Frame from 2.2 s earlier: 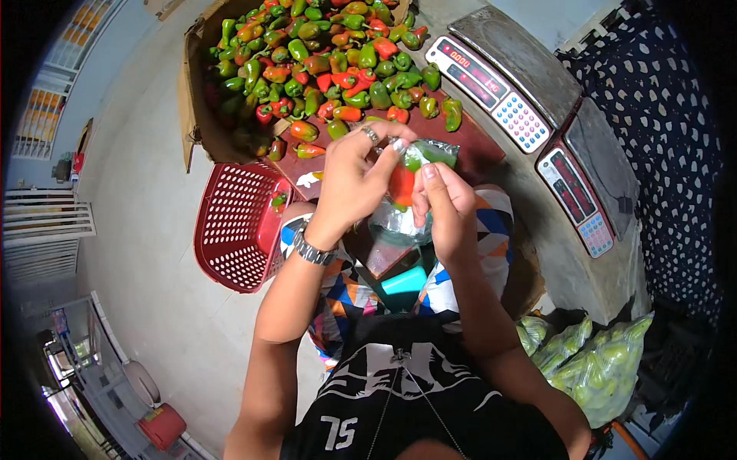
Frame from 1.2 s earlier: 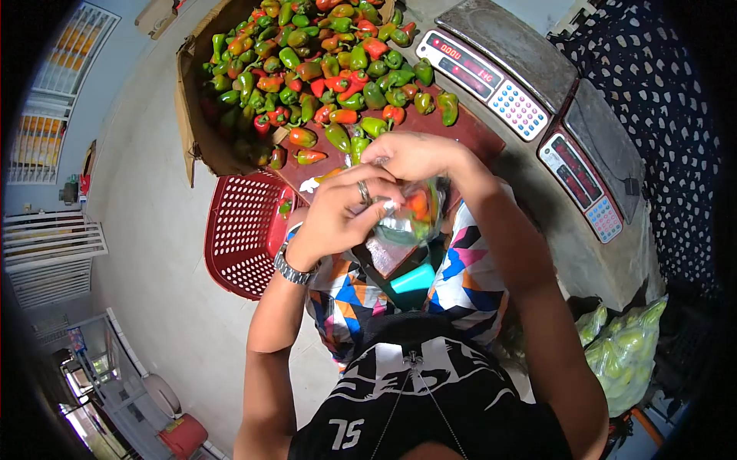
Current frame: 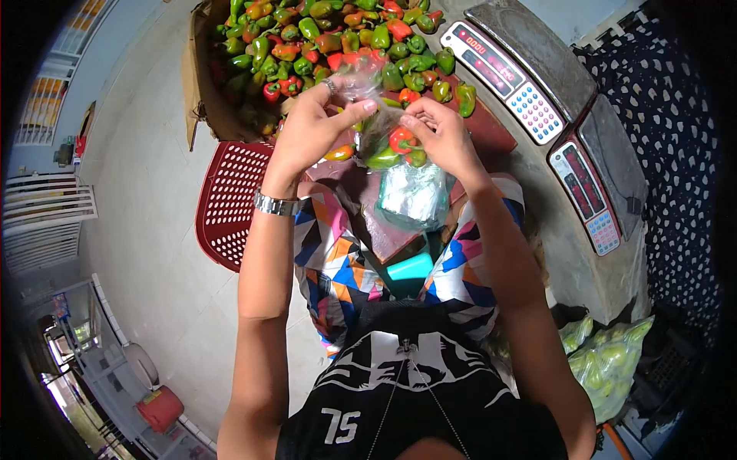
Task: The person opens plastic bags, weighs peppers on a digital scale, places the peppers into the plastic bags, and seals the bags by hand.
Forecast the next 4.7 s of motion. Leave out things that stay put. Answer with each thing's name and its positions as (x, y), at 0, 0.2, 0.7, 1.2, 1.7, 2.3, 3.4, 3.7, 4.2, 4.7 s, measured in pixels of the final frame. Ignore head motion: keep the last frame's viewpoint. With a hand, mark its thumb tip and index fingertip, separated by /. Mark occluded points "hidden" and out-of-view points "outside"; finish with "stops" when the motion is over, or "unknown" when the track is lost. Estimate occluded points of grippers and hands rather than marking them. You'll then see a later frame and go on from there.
clear plastic bag of peppers: (387, 140) (398, 140) (406, 152) (404, 148) (410, 157) (391, 134) (397, 119) (405, 143) (402, 211) (395, 223)
left hand: (371, 102)/(362, 97) (383, 142)/(373, 115) (405, 149)/(401, 148) (391, 143)/(391, 127) (404, 139)/(383, 145) (374, 100)/(384, 112) (423, 113)/(415, 95) (418, 97)/(411, 121) (410, 170)/(410, 192) (408, 189)/(412, 187)
right hand: (402, 119)/(406, 118) (412, 128)/(416, 124) (407, 135)/(411, 127) (402, 133)/(407, 124) (408, 133)/(405, 120) (404, 51)/(391, 45) (386, 71)/(379, 63) (454, 32)/(440, 25) (512, 113)/(511, 102) (418, 185)/(442, 189)

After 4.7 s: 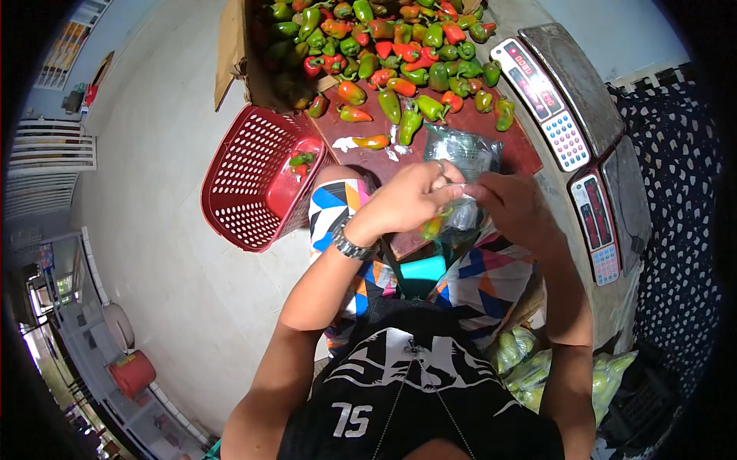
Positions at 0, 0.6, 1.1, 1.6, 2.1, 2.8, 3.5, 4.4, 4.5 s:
clear plastic bag of peppers: (435, 223) (421, 221) (432, 206) (446, 229) (520, 89) (597, 213) (473, 219) (451, 183) (448, 175)
left hand: (453, 192)/(456, 190) (433, 204)/(438, 193) (436, 210)/(442, 210) (436, 208)/(439, 198) (526, 136)/(527, 124) (568, 204)/(575, 199) (479, 148)/(476, 140) (446, 170)/(447, 167) (443, 173)/(443, 168)
right hand: (469, 190)/(486, 198) (492, 157)/(502, 191) (436, 186)/(436, 215) (488, 185)/(485, 221) (476, 184)/(463, 209) (516, 200)/(490, 202) (457, 188)/(446, 177) (468, 178)/(467, 187) (465, 180)/(461, 190)

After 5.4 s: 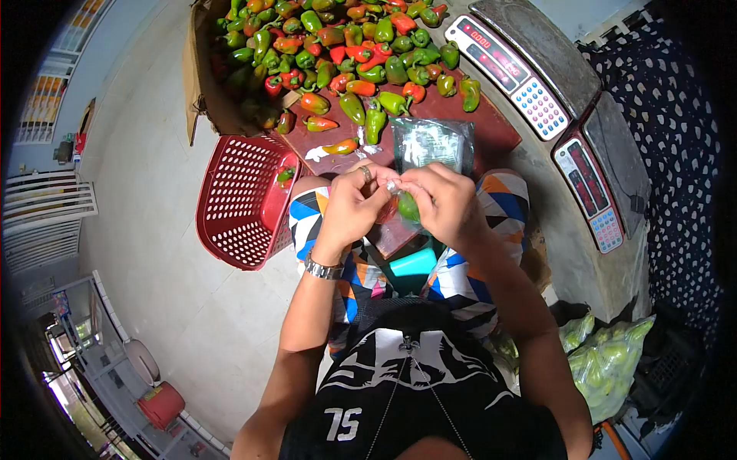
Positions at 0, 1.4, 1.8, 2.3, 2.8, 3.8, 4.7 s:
clear plastic bag of peppers: (402, 206) (396, 201) (396, 203) (386, 206) (389, 179) (383, 179) (383, 184)
left hand: (391, 187)/(395, 180) (391, 179)/(391, 175) (393, 191)/(392, 187) (386, 189)/(390, 185) (389, 184)/(391, 179) (375, 184)/(372, 179) (387, 195)/(379, 188)
right hand: (411, 188)/(404, 174) (398, 183)/(399, 178) (398, 192)/(397, 189) (392, 193)/(396, 188) (398, 188)/(402, 181) (390, 194)/(401, 185) (391, 203)/(397, 189)

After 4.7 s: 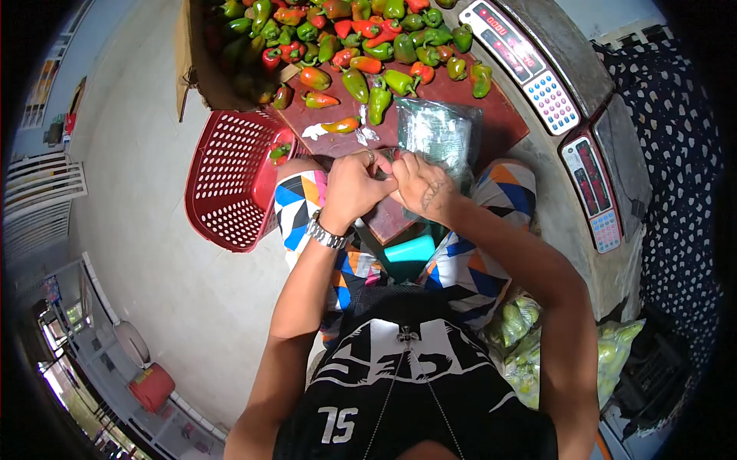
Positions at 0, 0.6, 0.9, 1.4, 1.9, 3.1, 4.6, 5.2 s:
clear plastic bag of peppers: (387, 168) (383, 165) (387, 170) (385, 168) (378, 160) (393, 192) (402, 173) (400, 171)
left hand: (391, 180)/(383, 172) (393, 179)/(386, 172) (390, 173)/(386, 166) (391, 168)/(381, 173) (386, 168)/(385, 170) (399, 187)/(402, 175) (399, 182)/(393, 183) (395, 181)/(398, 179)
right hand: (394, 188)/(401, 173) (397, 167)/(403, 160) (398, 166)/(404, 159) (394, 178)/(400, 161) (397, 174)/(404, 163) (411, 191)/(416, 179) (407, 192)/(408, 178) (410, 181)/(408, 174)

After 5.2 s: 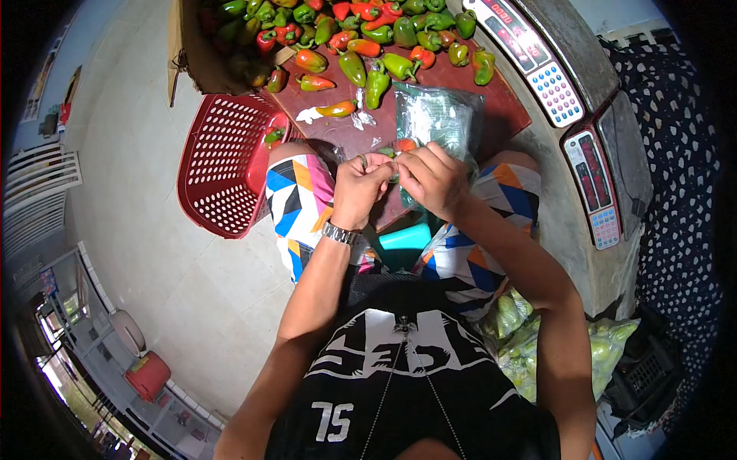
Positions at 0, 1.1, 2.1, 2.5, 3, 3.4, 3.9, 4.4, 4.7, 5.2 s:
clear plastic bag of peppers: (397, 156) (398, 157) (401, 163) (412, 162) (420, 162) (412, 156) (334, 159) (234, 160) (220, 151) hidden
left hand: (392, 167)/(395, 165) (403, 164)/(396, 160) (410, 168)/(410, 149) (404, 167)/(402, 152) (398, 153)/(393, 149) (387, 145)/(382, 143) (308, 156)/(301, 123) (229, 176)/(240, 147) (200, 154)/(218, 140) (279, 182)/(272, 182)
right hand: (407, 168)/(405, 160) (405, 173)/(410, 157) (414, 165)/(416, 156) (444, 138)/(446, 133) (409, 172)/(411, 142) (405, 174)/(411, 127) (341, 173)/(353, 121) (272, 224)/(265, 164) (414, 162)/(417, 147) (427, 170)/(429, 161)

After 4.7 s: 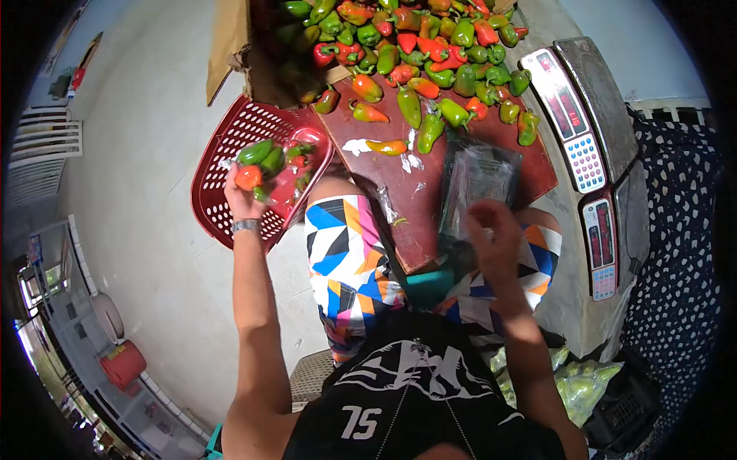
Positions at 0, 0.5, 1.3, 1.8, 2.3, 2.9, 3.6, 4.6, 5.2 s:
clear plastic bag of peppers: (258, 168) hidden hidden (291, 217) stops
pack of clear plastic bags: (478, 190) (478, 190) (478, 190) (478, 190) (478, 190) (478, 190) (478, 190) (485, 198) (490, 205)
left hand: (230, 164)/(250, 151) (298, 201)/(290, 198) (485, 241)/(480, 227) (483, 231)/(472, 227) (478, 237)/(473, 229) (473, 246)/(473, 238) (478, 239)/(473, 235) (489, 250)/(486, 238) (502, 215)/(503, 212)
right hand: (468, 222)/(474, 208) (472, 226)/(474, 218) (517, 251)/(519, 245) (496, 249)/(498, 241) (497, 246)/(501, 244) (503, 247)/(508, 247) (492, 245)/(501, 239) (498, 251)/(507, 251) (483, 232)/(495, 227)

